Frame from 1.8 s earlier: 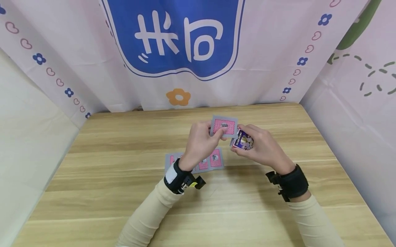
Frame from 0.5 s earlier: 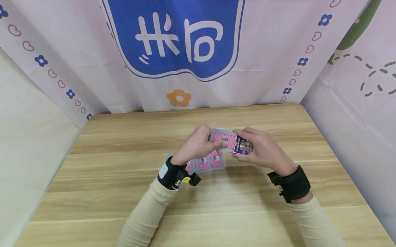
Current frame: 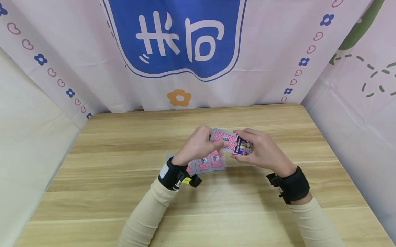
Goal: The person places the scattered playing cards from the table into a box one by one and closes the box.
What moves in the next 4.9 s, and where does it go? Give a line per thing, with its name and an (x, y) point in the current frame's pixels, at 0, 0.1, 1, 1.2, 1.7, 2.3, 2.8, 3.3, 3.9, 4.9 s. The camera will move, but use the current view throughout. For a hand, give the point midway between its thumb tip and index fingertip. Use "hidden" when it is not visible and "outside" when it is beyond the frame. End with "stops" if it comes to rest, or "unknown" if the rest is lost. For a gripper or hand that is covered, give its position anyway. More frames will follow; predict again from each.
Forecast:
pink-backed playing card: (225, 141) (227, 142) (234, 139) (236, 139) (233, 140) hidden hidden hidden hidden hidden
pink-backed playing card: (217, 161) (217, 161) (217, 161) (217, 161) (217, 161) (217, 161) (217, 161) (216, 158) (219, 150) (222, 140)
left hand: (220, 147) (221, 149) (221, 137) (223, 137) (225, 142) (223, 142) (210, 155) (209, 156) (210, 149) (218, 140)

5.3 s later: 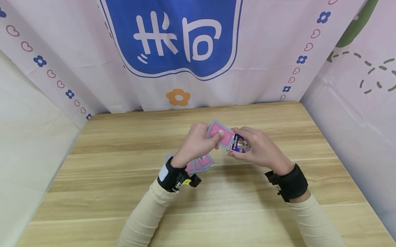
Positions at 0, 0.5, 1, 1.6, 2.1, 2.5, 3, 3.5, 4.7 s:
pink-backed playing card: (222, 135) (230, 135) (233, 137) hidden hidden hidden hidden hidden hidden
pink-backed playing card: (204, 160) (204, 160) (204, 160) (204, 160) (204, 160) (204, 160) (205, 157) (214, 140) (225, 134)
left hand: (216, 137) (223, 132) (224, 135) (225, 140) (212, 138) (196, 153) (197, 153) (208, 137) (221, 130)

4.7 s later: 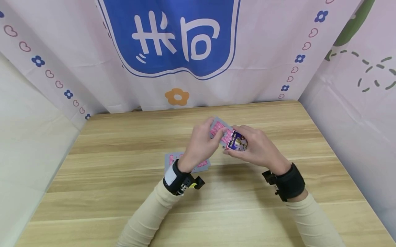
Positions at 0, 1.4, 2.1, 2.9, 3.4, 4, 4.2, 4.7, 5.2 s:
pink-backed playing card: (222, 132) (233, 134) hidden hidden hidden hidden hidden hidden hidden
pink-backed playing card: (202, 163) (202, 163) (202, 163) (201, 159) (207, 144) (213, 137) (216, 134) (227, 135) (230, 137)
left hand: (219, 129) (224, 134) (207, 140) (194, 158) (201, 145) (212, 132) (214, 129) (220, 128) (223, 135)

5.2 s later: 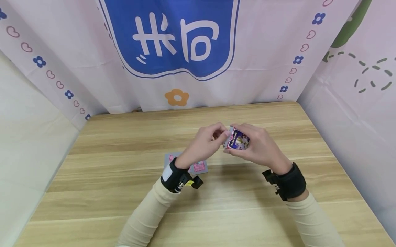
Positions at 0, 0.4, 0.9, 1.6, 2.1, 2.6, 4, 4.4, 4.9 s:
purple playing card box: (239, 140) (237, 142) (234, 142) (227, 148) (227, 147) (225, 150) (223, 148) stops
pink-backed playing card: (199, 164) (199, 164) (199, 164) (197, 162) (197, 149) (201, 144) (212, 144) (214, 145) hidden
left hand: (223, 135) (221, 138) (208, 144) (189, 162) (190, 155) (201, 145) (209, 142) (208, 143) (178, 160)
right hand: (224, 140) (222, 141) (218, 144) (212, 150) (213, 149) (210, 151) stops

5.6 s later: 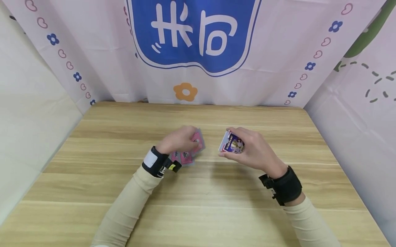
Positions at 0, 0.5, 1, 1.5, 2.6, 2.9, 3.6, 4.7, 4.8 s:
pink-backed playing card: (196, 141) (210, 133) (215, 135) (223, 136) (227, 140) hidden hidden hidden hidden
pink-backed playing card: (186, 156) (186, 156) (186, 156) (186, 156) (186, 156) (186, 156) (186, 156) (204, 139) (205, 137)
left hand: (191, 144) (208, 130) (211, 132) (215, 129) (217, 141) (214, 142) (185, 151) (204, 138) (205, 135)

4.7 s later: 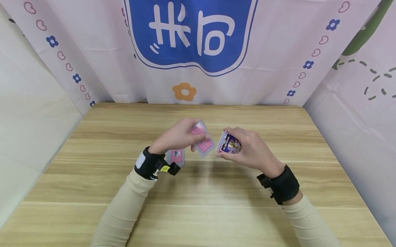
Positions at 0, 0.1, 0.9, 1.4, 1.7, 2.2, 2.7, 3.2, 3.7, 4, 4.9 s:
pink-backed playing card: (202, 138) (203, 136) (211, 131) (215, 133) (224, 135) (225, 137) (226, 137) hidden hidden hidden hidden
left hand: (202, 138) (204, 135) (210, 127) (217, 131) (217, 129) (216, 131) (217, 134) (217, 135) (202, 135) (182, 142) (176, 152)

